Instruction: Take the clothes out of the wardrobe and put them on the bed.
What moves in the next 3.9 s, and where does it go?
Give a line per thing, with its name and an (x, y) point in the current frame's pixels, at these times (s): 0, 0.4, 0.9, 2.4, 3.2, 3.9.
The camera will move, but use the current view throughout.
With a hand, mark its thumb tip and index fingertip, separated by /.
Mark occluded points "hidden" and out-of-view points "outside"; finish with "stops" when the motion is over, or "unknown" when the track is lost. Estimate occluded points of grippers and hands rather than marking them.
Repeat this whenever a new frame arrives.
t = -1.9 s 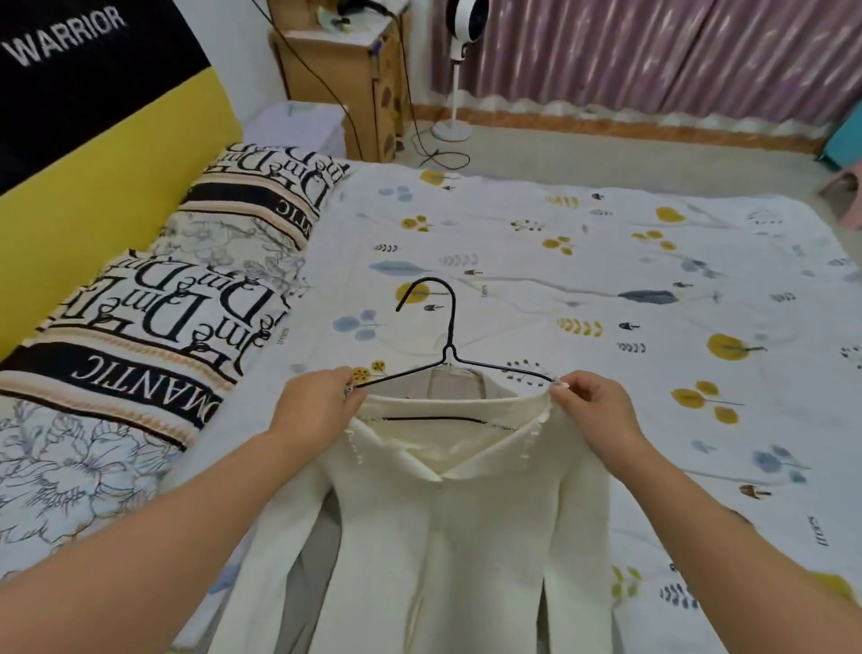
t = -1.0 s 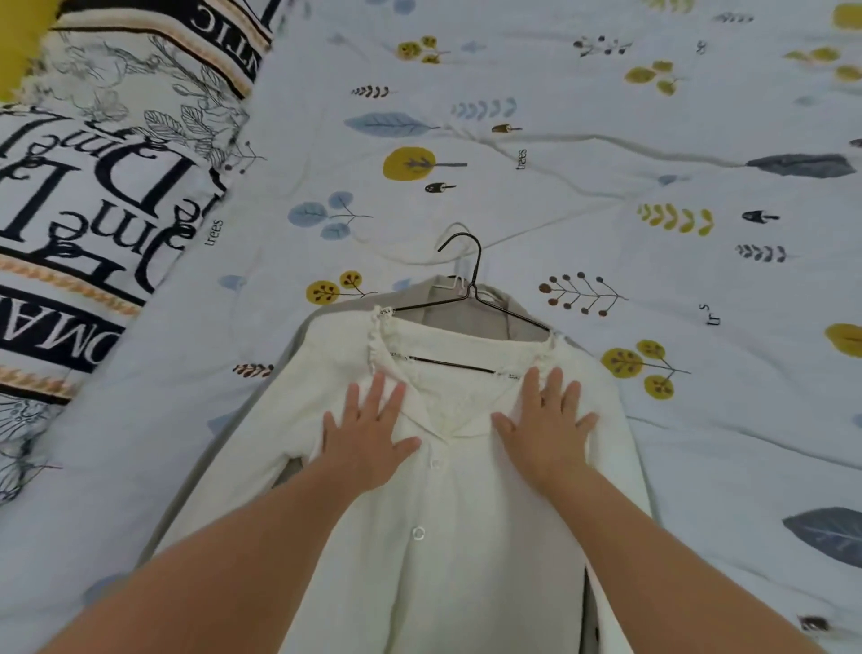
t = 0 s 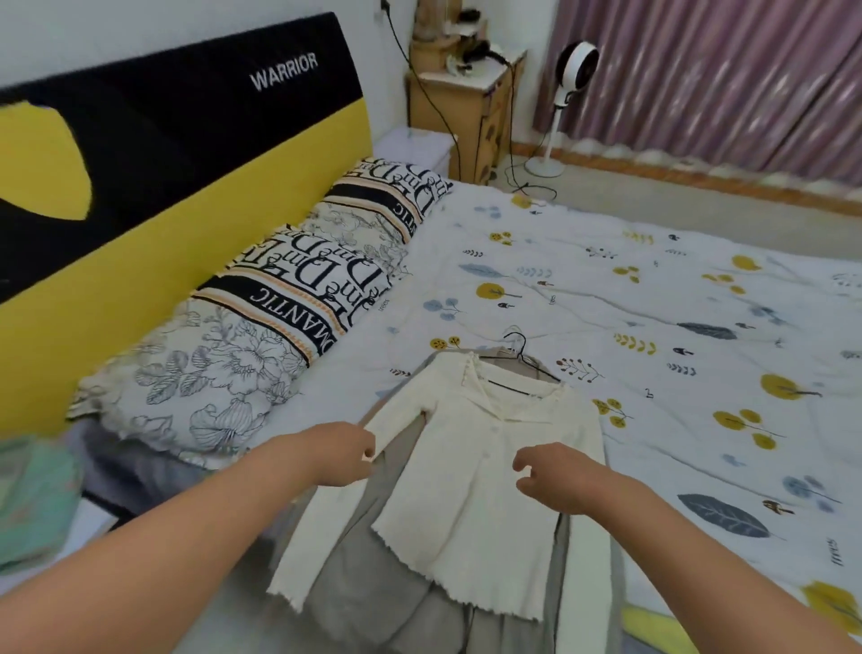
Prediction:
left hand: (377, 459)/(375, 445) (261, 531)/(258, 509) outside unknown
right hand: (515, 473)/(509, 457) (477, 470)/(474, 455) outside/(231, 633) unknown

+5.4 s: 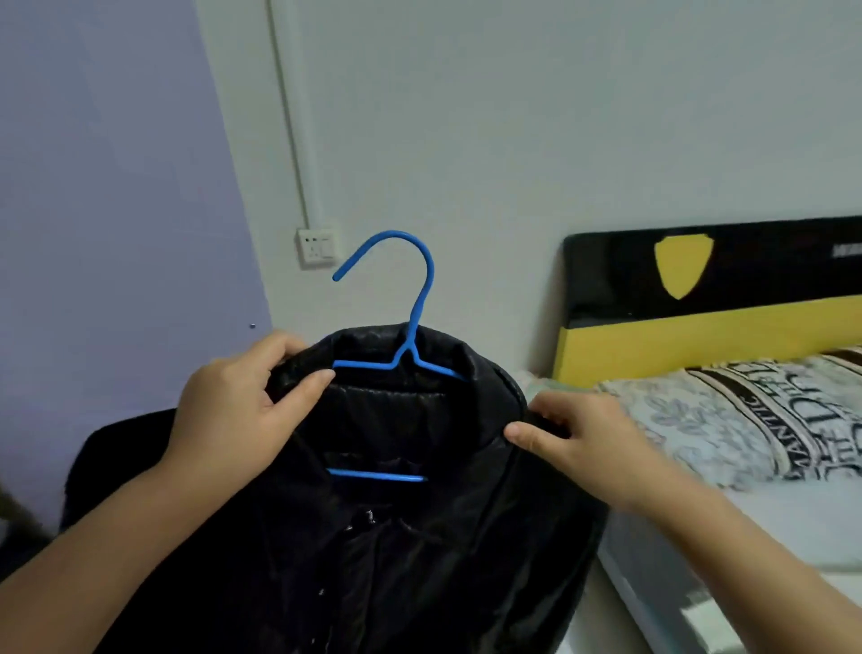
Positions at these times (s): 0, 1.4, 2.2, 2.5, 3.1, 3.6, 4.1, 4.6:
black leather jacket on blue hanger: (364, 566) outside outside outside outside stops
left hand: (324, 374)/(311, 376) outside outside outside outside outside outside outside/(845, 542)
right hand: (498, 427)/(539, 443) outside outside outside outside outside outside outside

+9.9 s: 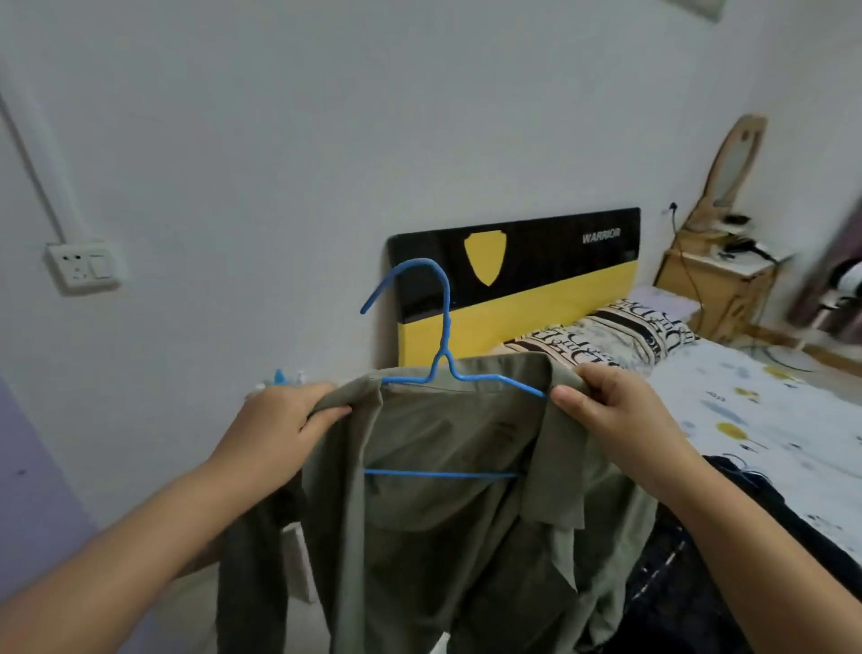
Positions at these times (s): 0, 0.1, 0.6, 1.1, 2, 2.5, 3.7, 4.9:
sage green shirt on blue hanger: (438, 553) (501, 550) (744, 568) (736, 528) (692, 579) (655, 607) stops
left hand: (351, 406)/(352, 407) (427, 392)/(420, 406) (699, 355)/(697, 368) (729, 357)/(717, 362) (705, 477)/(705, 454) (698, 507)/(692, 488) (656, 436)/(649, 435) (437, 605)/(409, 576)
right hand: (548, 390)/(571, 414) (625, 402)/(647, 427) outside outside (802, 483)/(813, 492) (734, 526)/(759, 521) (768, 507)/(761, 505) (546, 520)/(533, 510)

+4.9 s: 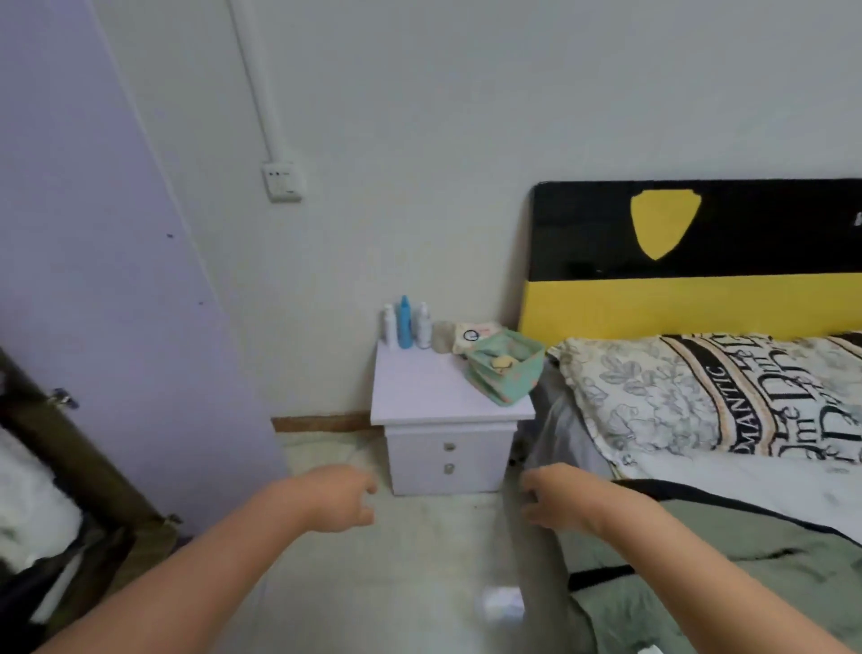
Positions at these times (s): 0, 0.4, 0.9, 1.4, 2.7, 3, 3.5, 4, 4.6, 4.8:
white T-shirt on black hanger: hidden outside outside outside outside outside (60, 385) (179, 383) (450, 461) (572, 552)
left hand: (377, 506)/(378, 477) (113, 528)/(115, 519) outside outside outside outside outside (66, 262)/(38, 281) (414, 323)/(420, 337) (533, 371)/(526, 382)
right hand: (522, 501)/(523, 488) (272, 485)/(278, 463) (84, 422)/(75, 414) outside outside outside (83, 242)/(47, 243) (252, 281)/(246, 293) (552, 385)/(541, 395) (748, 491)/(742, 518)

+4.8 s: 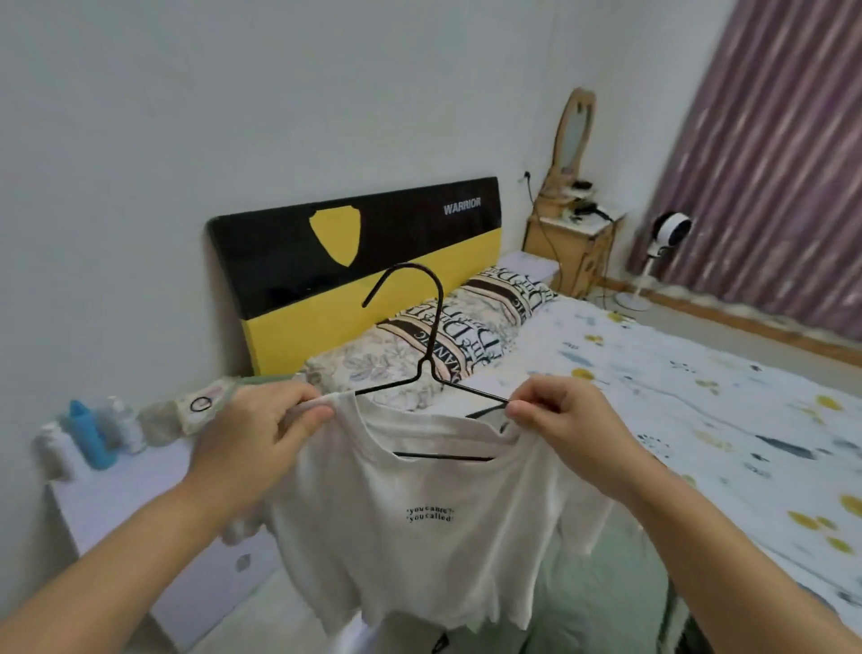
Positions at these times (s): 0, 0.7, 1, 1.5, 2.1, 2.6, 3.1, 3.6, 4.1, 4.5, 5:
white T-shirt on black hanger: (424, 533) (586, 462) (564, 444) (566, 446) (538, 500) (538, 500) (538, 500) (538, 500) (538, 500) hidden hidden
left hand: (329, 406)/(323, 420) (538, 339)/(511, 354) (540, 345)/(520, 352) (547, 360)/(543, 362) (540, 446)/(536, 428) (549, 429)/(541, 432) (493, 404)/(486, 406) (417, 405)/(407, 404) (371, 498)/(352, 497) outside unknown
right hand: (500, 406)/(507, 425) (728, 390)/(707, 399) (694, 419)/(678, 421) (660, 405)/(652, 404) (597, 451)/(606, 441) (595, 438)/(600, 432) (567, 422)/(565, 420) (531, 395)/(527, 392) (476, 417)/(464, 413) (304, 522)/(282, 514) outside

